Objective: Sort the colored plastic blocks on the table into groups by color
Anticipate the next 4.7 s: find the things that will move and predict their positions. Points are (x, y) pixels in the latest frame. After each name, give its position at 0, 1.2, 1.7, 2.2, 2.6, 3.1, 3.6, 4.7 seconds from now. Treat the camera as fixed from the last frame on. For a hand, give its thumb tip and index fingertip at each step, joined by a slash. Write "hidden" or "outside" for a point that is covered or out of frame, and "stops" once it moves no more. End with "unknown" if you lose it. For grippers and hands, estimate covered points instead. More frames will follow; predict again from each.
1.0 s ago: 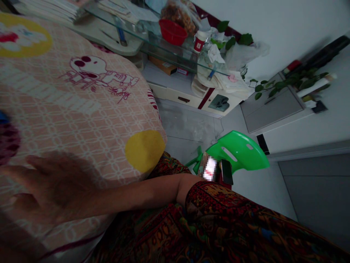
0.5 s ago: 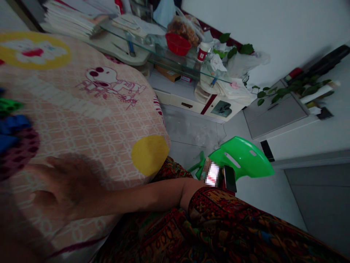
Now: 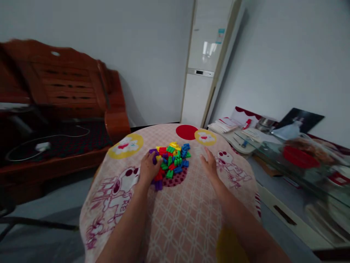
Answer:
right hand: (201, 156)/(202, 148) (182, 169)/(189, 163) unknown

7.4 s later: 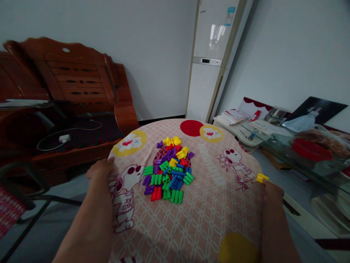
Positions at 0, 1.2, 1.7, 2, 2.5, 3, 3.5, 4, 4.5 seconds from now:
yellow plastic block: (167, 142) (167, 142) (169, 140) (169, 139) (192, 142) (209, 141) (203, 145) stops
yellow plastic block: hidden hidden hidden hidden hidden (178, 138) (177, 139) (177, 139) (196, 140)
left hand: (114, 156)/(107, 160) (167, 140)/(167, 137) (169, 144)/(169, 142) (171, 142)/(171, 138) (190, 143)/(190, 142) (176, 142)/(178, 139) (173, 143)/(174, 143) (175, 143)/(176, 140) (190, 146)/(191, 141)

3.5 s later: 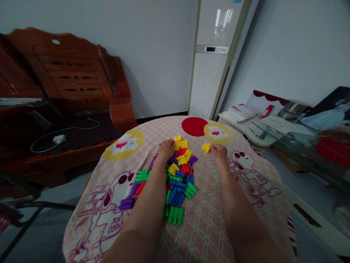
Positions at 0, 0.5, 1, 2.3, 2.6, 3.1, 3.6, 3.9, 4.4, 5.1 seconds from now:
yellow plastic block: (178, 140) (178, 140) (200, 142) (217, 145) (214, 145) (212, 148) (212, 149) hidden hidden hidden
yellow plastic block: hidden hidden hidden hidden (180, 138) (178, 139) (179, 138) (192, 144) (205, 147) (212, 153)
left hand: (173, 145)/(175, 144) (176, 145)/(177, 141) (193, 150)/(194, 143) (179, 142)/(181, 137) (178, 142)/(179, 137) (175, 144)/(178, 138) (179, 147)/(183, 144) (188, 145)/(192, 142) (193, 146)/(198, 140) (185, 142)/(187, 138)
right hand: (211, 144)/(210, 151) (210, 141)/(207, 142) (202, 142)/(200, 144) (218, 146)/(217, 146) (215, 147)/(214, 146) (215, 151)/(214, 148) (222, 148)/(220, 144) (212, 143)/(209, 141) (206, 147)/(205, 144) (214, 151)/(214, 151)

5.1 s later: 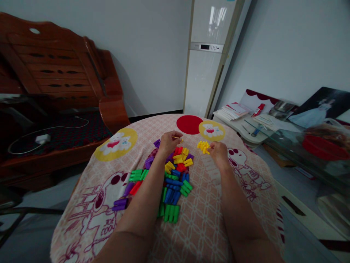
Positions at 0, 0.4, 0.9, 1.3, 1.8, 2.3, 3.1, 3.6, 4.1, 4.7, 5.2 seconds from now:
yellow plastic block: hidden (173, 138) (174, 136) (198, 140) (201, 144) (200, 147) hidden hidden hidden hidden hidden
yellow plastic block: hidden (179, 141) (179, 141) (179, 141) (179, 141) (178, 141) (189, 148) (208, 150) (206, 151) hidden hidden
yellow plastic block: hidden hidden hidden hidden hidden hidden hidden (181, 141) (180, 140) (179, 140) (198, 140)
left hand: (180, 141)/(182, 137) (172, 140)/(176, 136) (177, 142)/(178, 140) (195, 148)/(200, 142) (190, 145)/(194, 141) (173, 142)/(179, 139) (188, 151)/(189, 146) (181, 146)/(183, 140) (176, 147)/(181, 145) (177, 148)/(181, 146) (191, 145)/(198, 143)
right hand: (209, 149)/(208, 149) (209, 145)/(211, 144) (210, 142)/(210, 142) (205, 139)/(204, 142) (203, 142)/(202, 143) (200, 147)/(199, 148) (196, 146)/(194, 145) (212, 150)/(210, 151) (212, 151)/(210, 151) (208, 145)/(206, 146) (205, 141)/(203, 137)

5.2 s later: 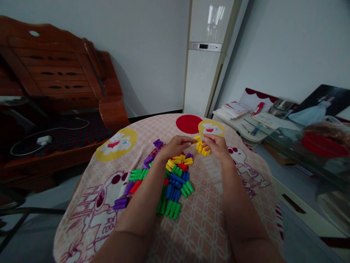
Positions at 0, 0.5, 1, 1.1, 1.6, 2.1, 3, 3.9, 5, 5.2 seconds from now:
yellow plastic block: (197, 139) (216, 143) (208, 146) (208, 146) hidden hidden hidden hidden hidden hidden
yellow plastic block: (177, 159) (177, 159) (177, 159) (177, 159) (177, 159) (213, 138) (212, 147) (212, 148) hidden hidden
yellow plastic block: (170, 165) (170, 165) (170, 165) (170, 165) (170, 165) (170, 165) (170, 165) (171, 157) (209, 151) hidden
left hand: (191, 144)/(197, 142) (178, 144)/(181, 141) (171, 152)/(176, 152) (171, 152)/(175, 152) (173, 146)/(175, 145) (174, 143)/(176, 141) (175, 140)/(176, 139) (171, 138)/(173, 137) (175, 140)/(178, 138) (174, 139)/(177, 137)
right hand: (204, 140)/(202, 137) (218, 142)/(215, 140) (214, 142)/(210, 138) (208, 142)/(204, 139) (176, 163)/(174, 162) (212, 141)/(216, 141) (211, 152)/(212, 146) (173, 160)/(174, 159) (213, 146)/(215, 150) (196, 154)/(198, 156)

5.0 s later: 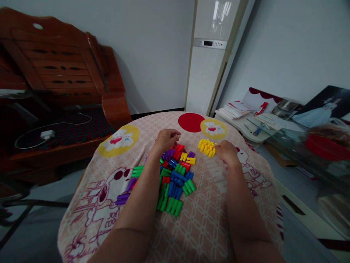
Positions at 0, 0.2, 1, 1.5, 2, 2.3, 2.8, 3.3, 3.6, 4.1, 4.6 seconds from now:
yellow plastic block: (191, 161) (191, 161) (203, 144) (203, 147) (205, 148) hidden hidden hidden hidden hidden hidden
yellow plastic block: (184, 156) (184, 156) (184, 156) (184, 156) (183, 156) (188, 152) (218, 148) (215, 147) hidden hidden hidden
left hand: (177, 137)/(181, 136) (176, 137)/(180, 135) (177, 137)/(181, 135) (176, 136)/(179, 135) (175, 135)/(178, 134) (175, 135)/(178, 134) (175, 135)/(178, 134) (174, 135)/(177, 134) (167, 127)/(169, 127) (156, 117)/(159, 116) (163, 128)/(166, 128)
right hand: (215, 145)/(217, 149) (198, 152)/(200, 154) (207, 145)/(205, 143) (203, 150)/(204, 148) (184, 158)/(183, 157) (189, 149)/(187, 151) (224, 143)/(222, 144) (220, 146)/(218, 147) (201, 145)/(200, 148) (181, 165)/(181, 159) (183, 165)/(185, 162)

